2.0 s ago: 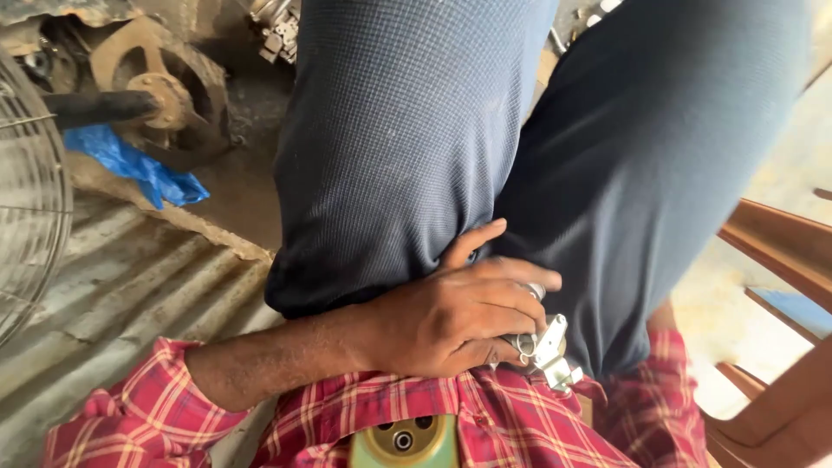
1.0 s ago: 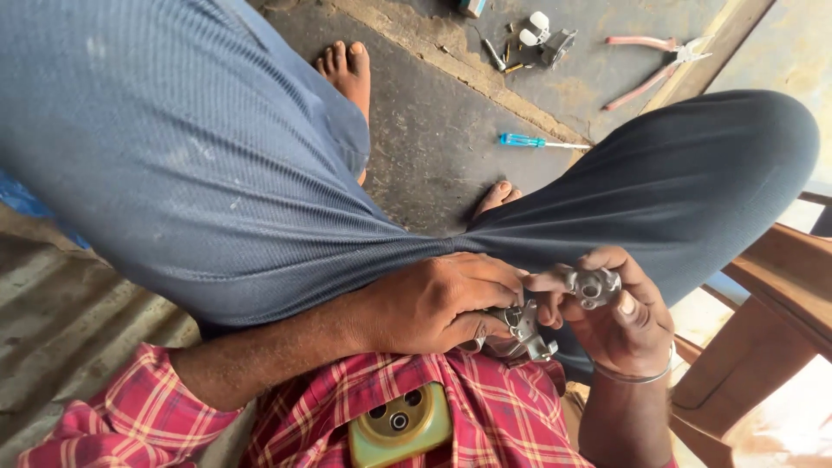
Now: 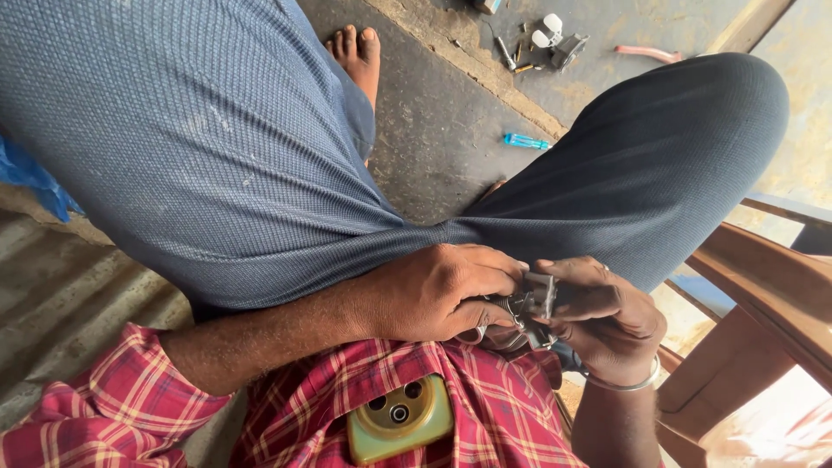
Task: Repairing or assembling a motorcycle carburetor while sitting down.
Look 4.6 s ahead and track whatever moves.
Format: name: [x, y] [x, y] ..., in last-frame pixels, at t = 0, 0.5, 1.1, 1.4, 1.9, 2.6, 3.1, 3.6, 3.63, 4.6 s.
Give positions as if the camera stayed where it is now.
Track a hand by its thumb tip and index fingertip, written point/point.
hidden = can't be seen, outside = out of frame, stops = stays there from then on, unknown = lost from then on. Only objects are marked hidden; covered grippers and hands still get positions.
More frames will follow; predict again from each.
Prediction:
silver metal carburetor body: [516, 325] [512, 322] [535, 336] [539, 332] [532, 318] [544, 349] [541, 322] [532, 325] [531, 326] [528, 332]
small metal throttle cam plate: [542, 294] [551, 291] [600, 340] [586, 347] [583, 335] [587, 306] [589, 309] [582, 310] [582, 310] [568, 312]
left hand: [507, 326]/[510, 296] [506, 326]/[509, 290] [516, 355]/[534, 339] [510, 363]/[523, 333] [511, 350]/[516, 314] [518, 389]/[522, 376] [514, 359]/[533, 333] [509, 349]/[527, 317] [508, 348]/[526, 316] [503, 353]/[523, 320]
right hand: [549, 324]/[564, 316] [548, 329]/[560, 281] [594, 377]/[610, 317] [578, 386]/[598, 326] [589, 369]/[615, 310] [611, 331]/[593, 297] [598, 349]/[606, 309] [547, 330]/[559, 322] [541, 329]/[555, 319] [561, 331]/[592, 296]

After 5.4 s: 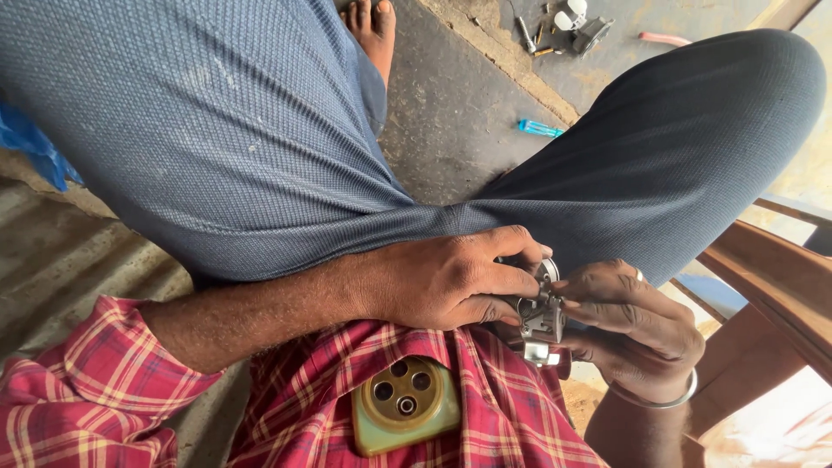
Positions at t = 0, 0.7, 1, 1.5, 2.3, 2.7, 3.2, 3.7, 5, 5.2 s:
silver metal carburetor body: [533, 319] [531, 319] [531, 319] [530, 321] [525, 321] [524, 320] [524, 322] [522, 318] [514, 308] [513, 308]
small metal throttle cam plate: [549, 319] [545, 320] [547, 317] [547, 317] [536, 328] [540, 320] [537, 309] [542, 301] [543, 274] [541, 272]
left hand: [512, 331]/[533, 299] [510, 323]/[533, 298] [510, 321]/[536, 297] [513, 328]/[534, 297] [509, 321]/[536, 293] [510, 324]/[536, 293] [508, 319]/[536, 289] [509, 317]/[528, 285] [508, 310]/[511, 288] [509, 309]/[506, 285]
right hand: [554, 346]/[569, 306] [550, 350]/[561, 317] [536, 357]/[565, 325] [538, 357]/[579, 298] [540, 368]/[544, 301] [536, 350]/[565, 294] [551, 317]/[552, 297] [554, 302]/[551, 299] [562, 273]/[550, 281] [560, 272]/[551, 281]

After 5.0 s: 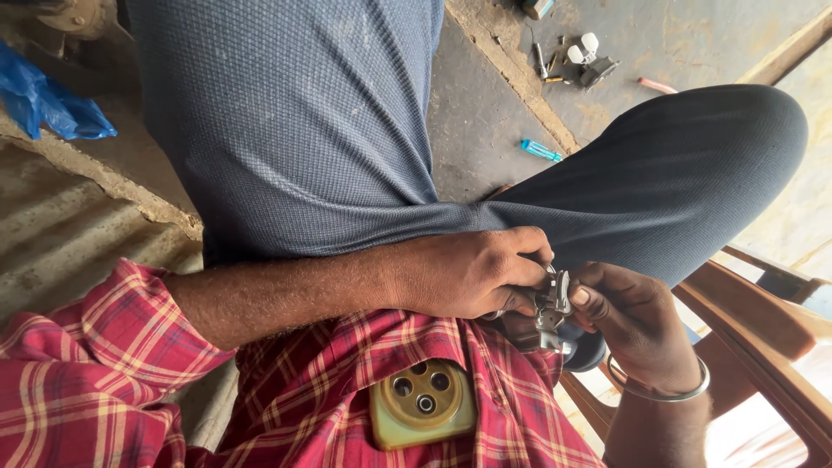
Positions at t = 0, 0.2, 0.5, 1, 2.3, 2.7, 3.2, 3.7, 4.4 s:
silver metal carburetor body: [536, 320] [534, 319] [536, 315] [546, 330] [567, 318] [559, 329] [566, 328] [546, 329] [528, 318]
small metal throttle cam plate: [559, 291] [558, 289] [554, 282] [561, 310] [559, 331] [561, 337] [564, 335] [553, 315] [541, 280]
left hand: [531, 320]/[534, 299] [531, 320]/[529, 296] [531, 310]/[527, 284] [530, 321]/[547, 297] [533, 339]/[565, 315] [533, 341]/[556, 322] [536, 340]/[566, 322] [523, 331]/[547, 309] [526, 315]/[534, 288]
right hand: [579, 293]/[564, 299] [578, 291]/[564, 299] [575, 285]/[560, 286] [579, 335]/[577, 290] [548, 375]/[581, 349] [559, 359]/[580, 315] [559, 360]/[588, 321] [560, 353]/[573, 312] [567, 283]/[562, 274]

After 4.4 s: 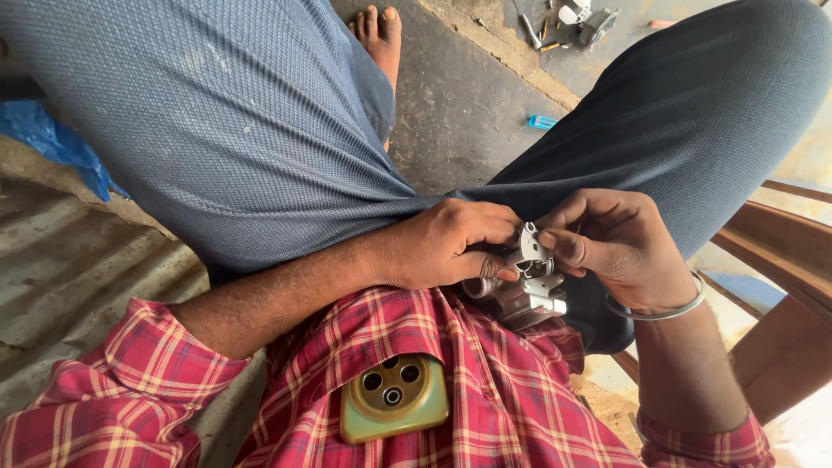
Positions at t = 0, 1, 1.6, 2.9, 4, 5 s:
small metal throttle cam plate: [530, 244] [524, 239] [521, 228] [524, 226] stops
left hand: [515, 283]/[522, 254] [510, 272]/[513, 247] [510, 257]/[507, 220] [514, 257]/[494, 231] [515, 260]/[499, 226] [517, 264]/[501, 232]
right hand: [556, 241]/[552, 233] [551, 247]/[525, 224] [548, 237]/[524, 211] [556, 243]/[522, 209] [546, 237]/[527, 208] [532, 235]/[550, 227]

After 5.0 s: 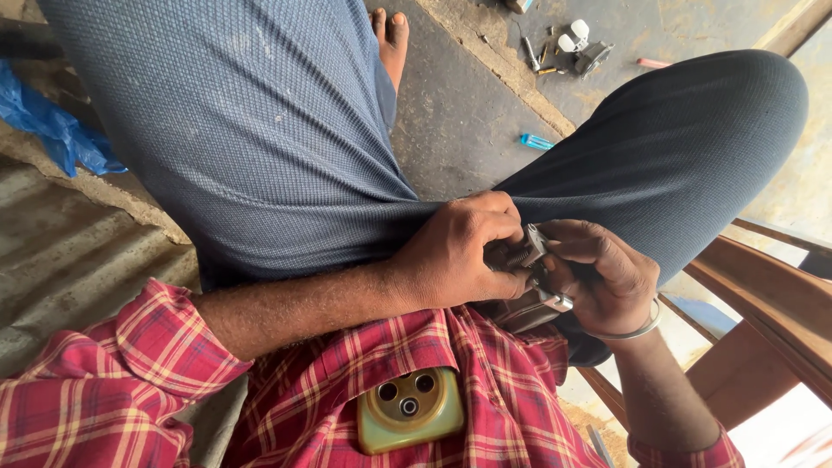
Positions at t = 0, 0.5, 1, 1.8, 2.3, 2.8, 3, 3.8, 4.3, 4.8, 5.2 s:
silver metal carburetor body: [526, 294] [525, 293] [524, 291] [521, 289] [518, 288] [516, 284] [515, 286] [515, 288] [510, 302] [510, 299] [513, 305]
small metal throttle cam plate: [534, 242] [531, 241] [543, 250] [540, 248] [538, 243] [532, 240] [530, 242] [605, 218] hidden hidden hidden
left hand: [523, 282]/[511, 250] [522, 281]/[508, 250] [519, 275]/[506, 248] [521, 274]/[503, 248] [523, 273]/[500, 246] [518, 267]/[499, 237] [519, 266]/[500, 238] [517, 268]/[506, 240] [518, 281]/[513, 251] [507, 278]/[504, 241] [495, 285]/[488, 255]
right hand: [539, 257]/[557, 251] [541, 258]/[545, 230] [562, 279]/[563, 258] [553, 274]/[560, 258] [551, 269]/[552, 246] [544, 263]/[549, 246] [548, 268]/[549, 248] [622, 229]/[615, 213] [535, 278]/[519, 253] [522, 272]/[512, 243] [527, 271]/[508, 244]

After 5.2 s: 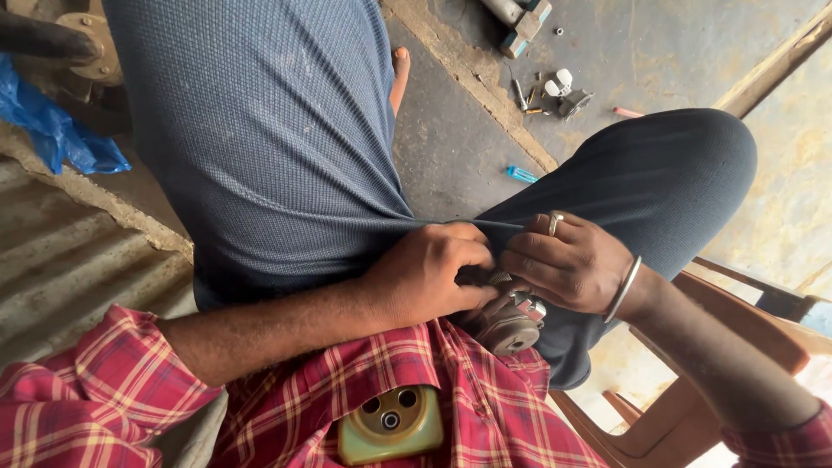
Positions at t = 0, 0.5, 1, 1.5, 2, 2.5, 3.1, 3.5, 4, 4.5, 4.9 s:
silver metal carburetor body: [504, 317] [499, 332] [497, 338] [503, 335] [489, 349] [492, 362] [492, 353] [487, 351] [488, 350] [488, 350] [484, 341]
left hand: [488, 297]/[483, 268] [507, 306]/[490, 283] [507, 295]/[495, 285] [499, 315]/[500, 282] [499, 326]/[509, 301] [503, 331]/[514, 312] [502, 323]/[506, 307] [500, 328]/[505, 303] [504, 333]/[510, 307] [502, 325]/[508, 303] [489, 316]/[504, 287]
right hand: [519, 285]/[503, 258] [514, 311]/[519, 286] [502, 315]/[524, 299] [507, 305]/[526, 298] [504, 317]/[516, 328] [509, 323]/[506, 347] [513, 332]/[515, 336] [507, 316]/[499, 334] [508, 348]/[517, 337] [512, 336]/[528, 307] [497, 321]/[515, 293]

